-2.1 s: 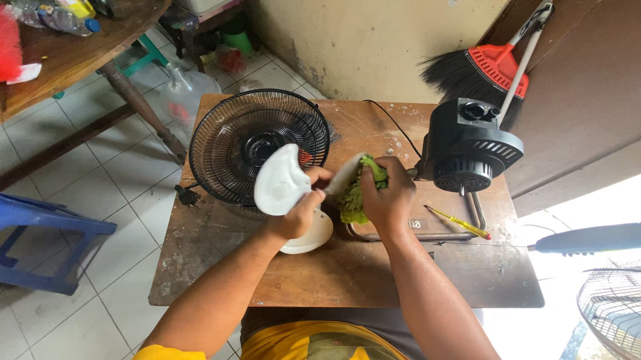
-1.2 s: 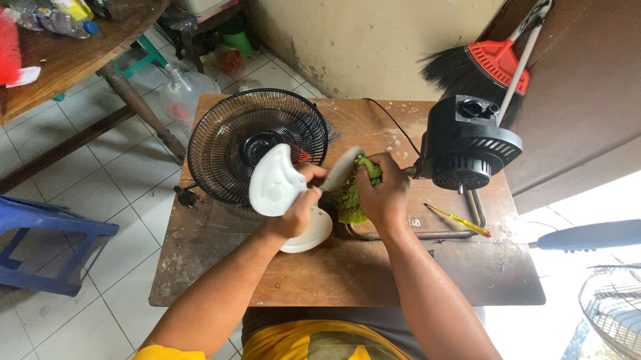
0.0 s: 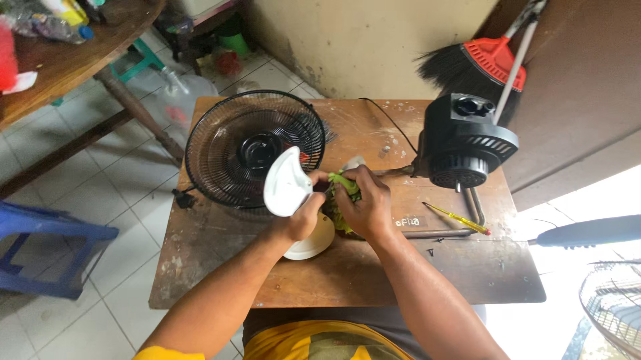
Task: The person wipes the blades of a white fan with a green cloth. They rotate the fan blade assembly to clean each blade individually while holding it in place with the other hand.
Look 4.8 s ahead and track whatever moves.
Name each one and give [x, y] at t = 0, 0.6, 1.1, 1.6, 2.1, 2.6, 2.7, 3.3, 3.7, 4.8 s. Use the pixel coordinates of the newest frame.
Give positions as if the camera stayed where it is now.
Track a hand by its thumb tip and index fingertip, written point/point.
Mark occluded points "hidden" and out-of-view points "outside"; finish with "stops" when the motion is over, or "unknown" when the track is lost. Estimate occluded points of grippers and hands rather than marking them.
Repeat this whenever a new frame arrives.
white fan blade assembly: [311, 198] [308, 194] [308, 194] [305, 192] [311, 194] [309, 194] [310, 195] [310, 192] [313, 146] [310, 153]
green cloth: [342, 198] [339, 195] [339, 196] [333, 187] [344, 189] [344, 188] [357, 186] [353, 181] [355, 143] [331, 155]
left hand: [321, 193]/[332, 183] [317, 191]/[329, 178] [313, 192]/[326, 179] [312, 189]/[327, 174] [319, 190]/[332, 180] [316, 193]/[330, 180] [318, 194]/[331, 180] [318, 189]/[332, 175] [318, 144]/[333, 128] [317, 150]/[328, 137]
right hand: [342, 183]/[348, 176] [343, 180]/[349, 172] [344, 180]/[350, 173] [335, 185]/[341, 176] [348, 177]/[353, 172] [352, 173]/[355, 168] [367, 162]/[370, 160] [359, 163]/[365, 157] [360, 123]/[368, 121] [333, 154]/[339, 149]

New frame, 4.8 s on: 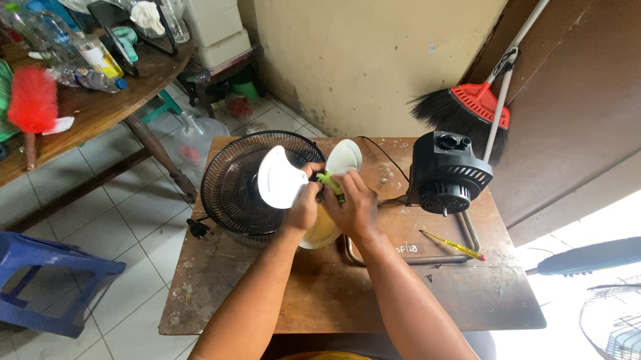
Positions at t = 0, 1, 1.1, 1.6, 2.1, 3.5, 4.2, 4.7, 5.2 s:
green cloth: [330, 185] [348, 182] [357, 185] [355, 186] [357, 180] [356, 194] [340, 183] [333, 192] [329, 197]
left hand: [318, 181]/[328, 170] [318, 185]/[329, 175] [313, 184]/[325, 171] [322, 188]/[333, 179] [325, 189]/[338, 181] [328, 194]/[337, 181] [303, 177]/[313, 162] [318, 181]/[331, 172] [314, 172]/[331, 175]
right hand: [332, 184]/[338, 180] [346, 172]/[353, 174] [362, 164]/[367, 164] [362, 162]/[368, 165] [356, 169]/[362, 173] [372, 162]/[374, 168] [341, 177]/[344, 176] [329, 186]/[333, 183] [321, 197]/[322, 189]

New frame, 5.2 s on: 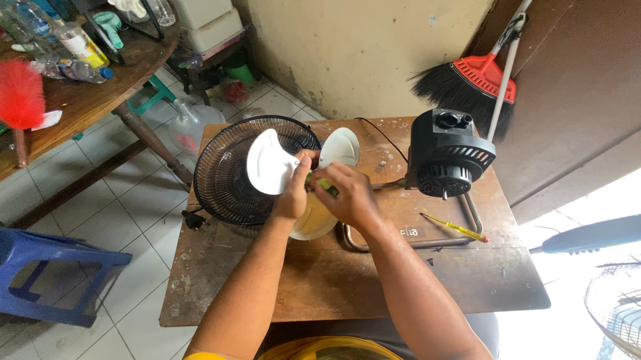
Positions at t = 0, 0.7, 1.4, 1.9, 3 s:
green cloth: [324, 184] [327, 184] [325, 183] [329, 193] [340, 177]
left hand: [307, 159]/[325, 160] [307, 162]/[323, 158] [304, 164]/[317, 154] [302, 163]/[313, 154] [310, 169]/[320, 158]
right hand: [315, 184]/[316, 176] [316, 180]/[318, 170] [317, 177]/[318, 168] [312, 188]/[311, 180] [347, 152]/[352, 150]

